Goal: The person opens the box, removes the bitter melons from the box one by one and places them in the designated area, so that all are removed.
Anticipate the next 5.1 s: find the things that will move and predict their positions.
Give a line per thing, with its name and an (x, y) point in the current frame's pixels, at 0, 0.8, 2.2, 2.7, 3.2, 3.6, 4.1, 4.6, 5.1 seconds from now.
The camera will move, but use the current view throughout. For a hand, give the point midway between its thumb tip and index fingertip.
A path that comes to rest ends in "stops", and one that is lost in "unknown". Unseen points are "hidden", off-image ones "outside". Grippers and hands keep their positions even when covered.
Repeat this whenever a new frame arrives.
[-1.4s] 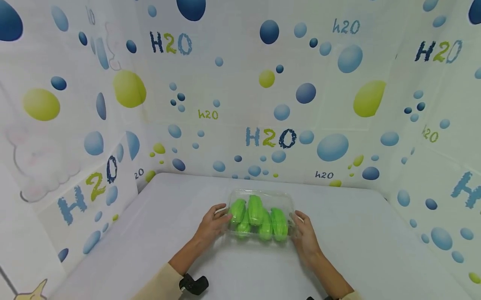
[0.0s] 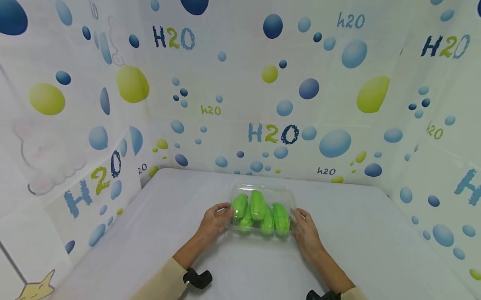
green bitter melon: (258, 205) (258, 205) (258, 205) (258, 205) (258, 205) (258, 205) (258, 205) (258, 205) (260, 215)
green bitter melon: (240, 207) (240, 207) (240, 207) (240, 207) (240, 207) (240, 207) (240, 207) (240, 207) (240, 217)
left hand: (226, 208) (229, 215) (226, 220) (227, 219) (221, 207) (223, 199) (226, 196) (225, 198) (226, 202)
right hand: (289, 211) (287, 217) (288, 225) (292, 214) (295, 204) (300, 194) (300, 184) (295, 181) (291, 186)

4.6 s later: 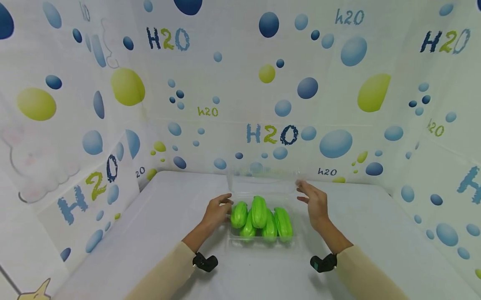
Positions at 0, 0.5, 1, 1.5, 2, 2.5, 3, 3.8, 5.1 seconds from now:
clear plastic clamshell box: (262, 212) (262, 215) (261, 218) (261, 220) (261, 222) (259, 223) (255, 223) stops
green bitter melon: (259, 212) (259, 218) (258, 223) (258, 226) (258, 227) (256, 227) (251, 228) stops
green bitter melon: (239, 215) (239, 220) (237, 226) (236, 228) (236, 229) (234, 229) (229, 230) stops
right hand: (294, 182) (290, 187) (288, 193) (287, 200) (288, 203) (288, 206) (283, 207) (274, 200) (243, 213)

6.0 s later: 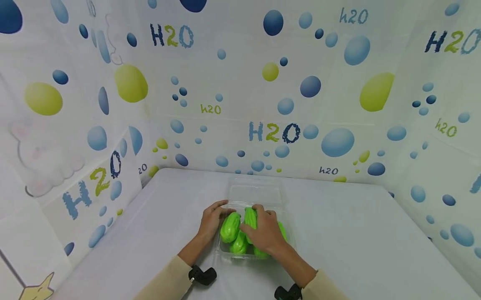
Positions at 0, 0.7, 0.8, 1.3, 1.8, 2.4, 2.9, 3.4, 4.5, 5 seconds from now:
green bitter melon: (252, 225) (251, 225) (251, 223) (255, 218) (257, 215) (264, 210) (272, 207) (284, 205) (299, 204) (301, 210)
right hand: (242, 215) (242, 215) (242, 214) (248, 209) (249, 207) (256, 203) (263, 200) (274, 197) (291, 196) (293, 201)

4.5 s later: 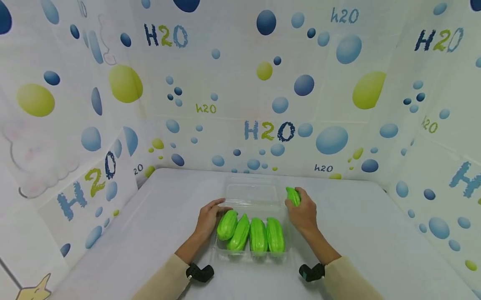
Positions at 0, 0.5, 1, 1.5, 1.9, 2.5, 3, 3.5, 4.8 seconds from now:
green bitter melon: (295, 201) (296, 206) (296, 212) (295, 214) stops
right hand: (286, 193) (288, 198) (289, 202) (288, 204) (288, 204) (289, 202) (285, 200) (278, 200) (252, 205)

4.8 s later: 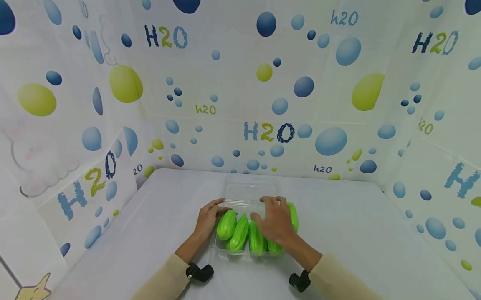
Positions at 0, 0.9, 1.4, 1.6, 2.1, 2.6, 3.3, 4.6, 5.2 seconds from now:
green bitter melon: (226, 225) (226, 225) (227, 225) (227, 225) (227, 225) (228, 225) (229, 222) (231, 215) (230, 211)
right hand: (251, 206) (227, 212) (218, 213) (217, 213) (217, 213) (220, 214) (222, 212) (223, 210) (224, 209)

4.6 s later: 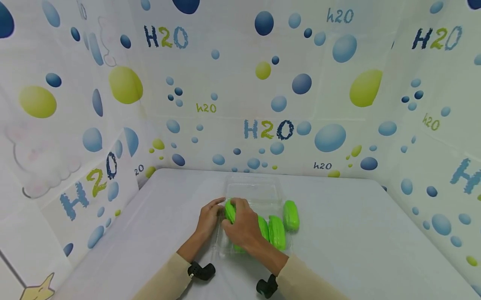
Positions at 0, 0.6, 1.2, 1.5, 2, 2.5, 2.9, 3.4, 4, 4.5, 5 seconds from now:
green bitter melon: (232, 215) (230, 211) (231, 207) (236, 206) (249, 203) (257, 201) (267, 199) (281, 198) (296, 202) (307, 208) (306, 211)
right hand: (223, 210) (224, 209) (222, 205) (226, 198) (243, 194) (250, 192) (262, 189) (278, 189) (294, 193) (302, 201) (300, 204)

